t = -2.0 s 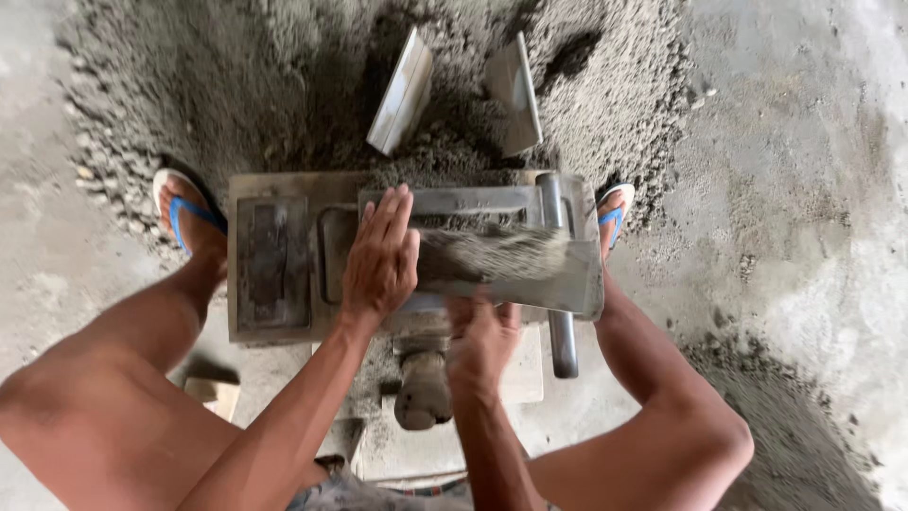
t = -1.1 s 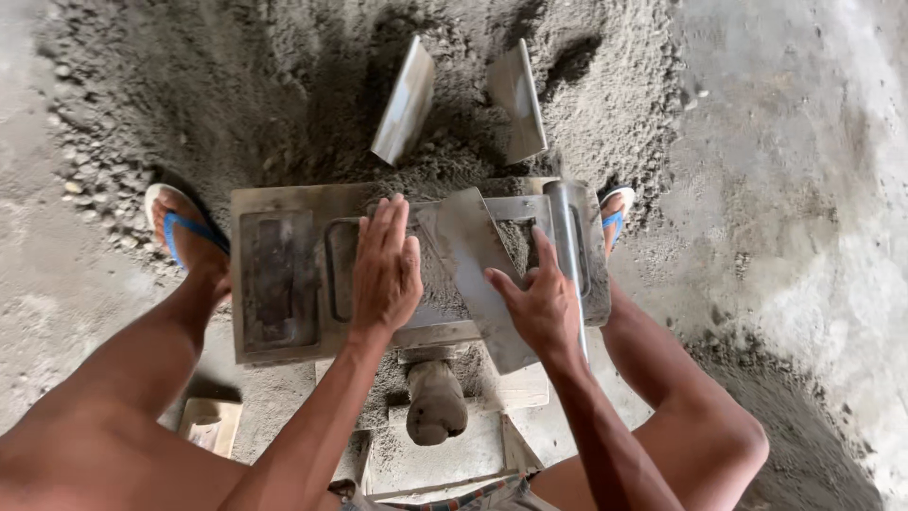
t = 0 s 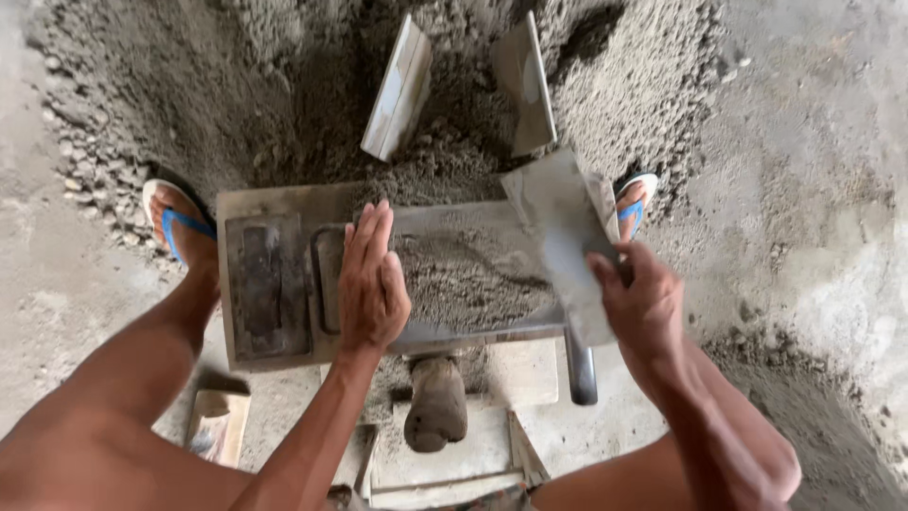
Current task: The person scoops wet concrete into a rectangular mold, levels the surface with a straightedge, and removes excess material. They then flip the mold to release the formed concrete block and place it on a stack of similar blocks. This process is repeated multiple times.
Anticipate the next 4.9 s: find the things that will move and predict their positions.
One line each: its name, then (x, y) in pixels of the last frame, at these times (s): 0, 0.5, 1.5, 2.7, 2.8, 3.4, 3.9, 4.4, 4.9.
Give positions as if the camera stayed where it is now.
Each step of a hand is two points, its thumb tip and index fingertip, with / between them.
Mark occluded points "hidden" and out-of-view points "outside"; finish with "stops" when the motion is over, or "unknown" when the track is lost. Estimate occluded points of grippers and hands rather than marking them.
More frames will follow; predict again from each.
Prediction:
flat metal scraper plate: (565, 241) (463, 254) (583, 250) (388, 293) (384, 281) outside (784, 475) (806, 456) (806, 456)
left hand: (388, 263)/(393, 219) (243, 287)/(249, 229) (396, 269)/(394, 222) (368, 281)/(372, 225) (310, 269)/(361, 204) outside (865, 392)/(846, 390) (718, 298)/(713, 282) (399, 252)/(405, 229)
right hand: (575, 273)/(594, 268) (472, 283)/(490, 281) (591, 270)/(601, 267) (406, 334)/(403, 312) (412, 319)/(409, 299) outside (803, 467)/(830, 446) (759, 300)/(751, 276) (414, 239)/(414, 246)

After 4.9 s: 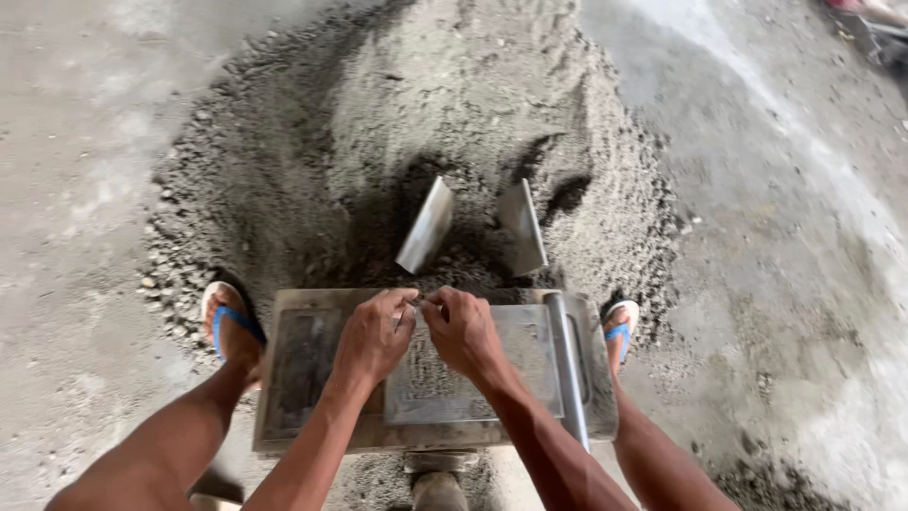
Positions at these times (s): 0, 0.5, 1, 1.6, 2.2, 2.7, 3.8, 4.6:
dark press lid with raised grip: (302, 369) (301, 355) (351, 354) (473, 357) (474, 360) (477, 358) (467, 364) (467, 355)
steel pipe: (566, 372) (566, 372) (566, 372) (564, 392) (567, 410) (567, 408) (522, 397) (510, 415)
left hand: (414, 320)/(420, 306) (328, 352)/(281, 364) (373, 359)/(342, 341) (509, 390)/(489, 350) (511, 393)/(486, 354) (509, 387)/(488, 352) (436, 280)/(454, 270) (445, 411)/(443, 336)
right hand: (427, 309)/(426, 317) (365, 335)/(363, 321) (603, 395)/(591, 393) (594, 386)/(582, 389) (602, 402)/(592, 394) (599, 404)/(592, 392) (521, 362)/(503, 384) (502, 378)/(491, 419)

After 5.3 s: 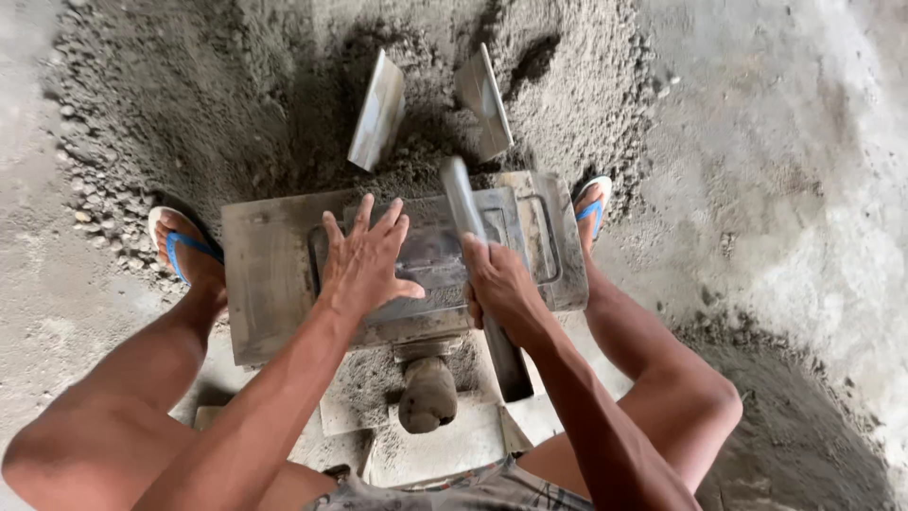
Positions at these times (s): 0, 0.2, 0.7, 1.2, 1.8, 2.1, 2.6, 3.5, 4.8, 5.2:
steel pipe: (485, 277) (468, 269) (476, 303) (488, 308) (466, 282) (465, 286) (482, 292) (452, 280) (472, 307) (466, 309)
left hand: (424, 303)/(407, 228) (417, 313)/(396, 237) (419, 303)/(399, 231) (421, 302)/(397, 234) (421, 302)/(396, 236) (419, 302)/(398, 237) (419, 303)/(396, 235) stops
right hand: (471, 241)/(461, 279) (462, 277)/(457, 294) (468, 280)/(465, 307) (482, 280)/(471, 309) (451, 254)/(448, 288) (450, 260)/(446, 293) (467, 265)/(466, 303) (431, 245)/(431, 298) (455, 290)/(459, 323) (457, 284)/(455, 321)

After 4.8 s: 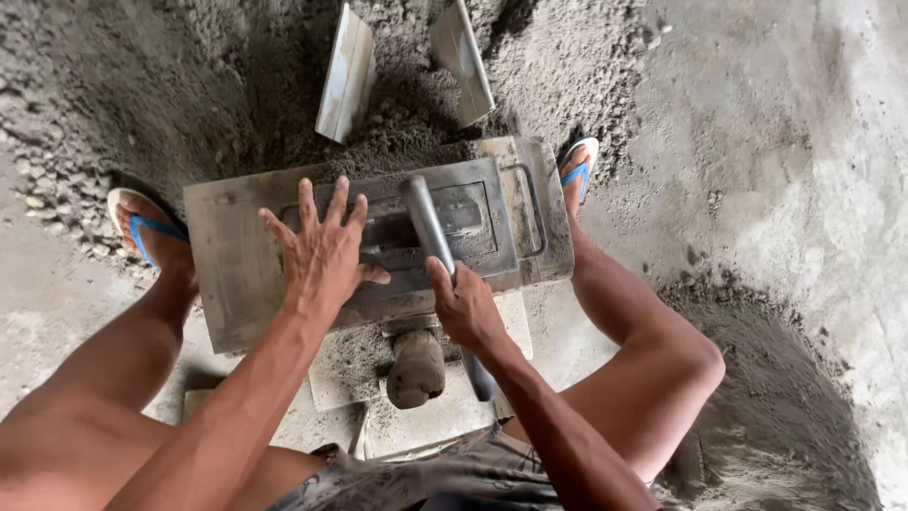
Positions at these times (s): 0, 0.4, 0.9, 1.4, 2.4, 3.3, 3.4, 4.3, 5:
rectangular metal mold with handles: (411, 234) (411, 234) (411, 234) (420, 243) (413, 295) (435, 357) (436, 355) (410, 339) (410, 339)
dark press lid with raised grip: (409, 229) (407, 231) (417, 229) (420, 241) (415, 297) (467, 443) (466, 445) (442, 392) (225, 262)
steel pipe: (448, 287) (443, 289) (557, 245) (542, 208) stops
fresh concrete block: hidden hidden hidden hidden hidden (453, 395) (453, 392) (429, 382) (429, 382)
left hand: (387, 282)/(362, 212) (386, 289)/(360, 215) (299, 190)/(273, 192) (292, 200)/(301, 216) (353, 199)/(330, 219) (341, 365)/(345, 372) (348, 371)/(350, 376) (467, 433)/(446, 380) (225, 242)/(180, 255)
right hand: (430, 270)/(436, 303) (432, 263)/(431, 300) (554, 216)/(543, 248) (535, 215)/(551, 216) (521, 324)/(496, 334) (533, 340)/(533, 345) (523, 338)/(526, 338) (515, 415)/(508, 369) (310, 341)/(264, 324)

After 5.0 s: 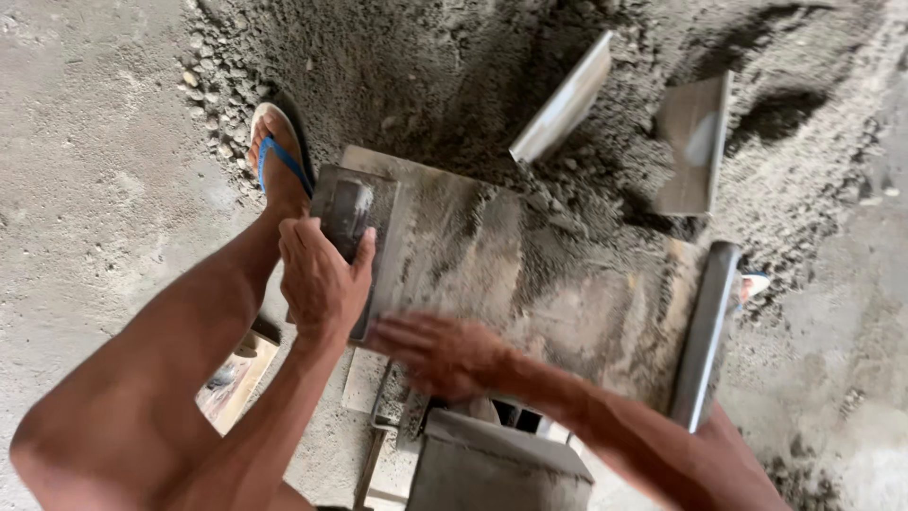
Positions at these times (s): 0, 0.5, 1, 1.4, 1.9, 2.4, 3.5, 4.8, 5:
dark press lid with raised grip: (348, 244) (366, 238) (366, 238) (366, 238) (366, 238) (366, 238) (366, 238) hidden hidden
fresh concrete block: (499, 466) (499, 466) (499, 466) (499, 466) (499, 466) (499, 466) (495, 485) hidden hidden
left hand: (370, 239)/(320, 231) (397, 287)/(351, 263) (388, 492)/(406, 440) (409, 488)/(424, 436) (413, 509)/(427, 452) (410, 504)/(426, 447) (397, 417)/(431, 421) unknown
right hand: (404, 386)/(367, 345) (623, 383)/(573, 334) outside/(583, 504) (457, 492)/(438, 457) outside/(437, 483) outside/(434, 491) (576, 478)/(566, 466) unknown

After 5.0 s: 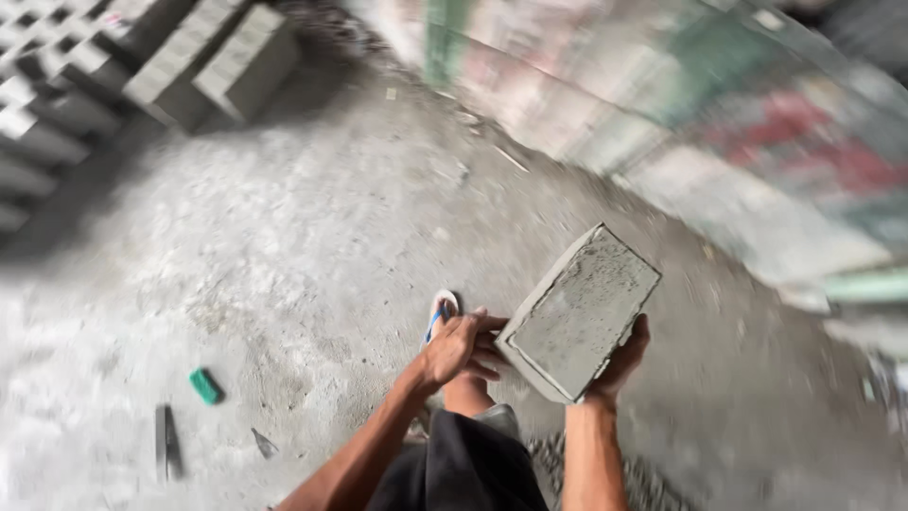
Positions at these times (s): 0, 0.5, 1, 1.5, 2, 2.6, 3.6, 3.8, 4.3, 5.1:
fresh concrete block: (580, 312) (268, 107) outside (144, 38) (248, 150) (232, 126) (229, 109) (229, 109) (229, 109) hidden
black rectangular base plate: hidden hidden hidden hidden hidden hidden (126, 68) (60, 47) (202, 225) outside
left hand: (487, 315)/(511, 329) (123, 54)/(160, 64) outside (119, 15)/(145, 29) (224, 128)/(233, 132) (217, 99)/(226, 108) (119, 44)/(131, 60) (68, 17)/(88, 44) (185, 148)/(204, 153) outside
right hand: (652, 313)/(612, 297) (290, 64)/(308, 82) outside (176, 58)/(191, 59) (218, 189)/(222, 191) (212, 152)/(220, 163) (156, 73)/(161, 79) (87, 30)/(135, 69) (183, 258)/(214, 279) outside

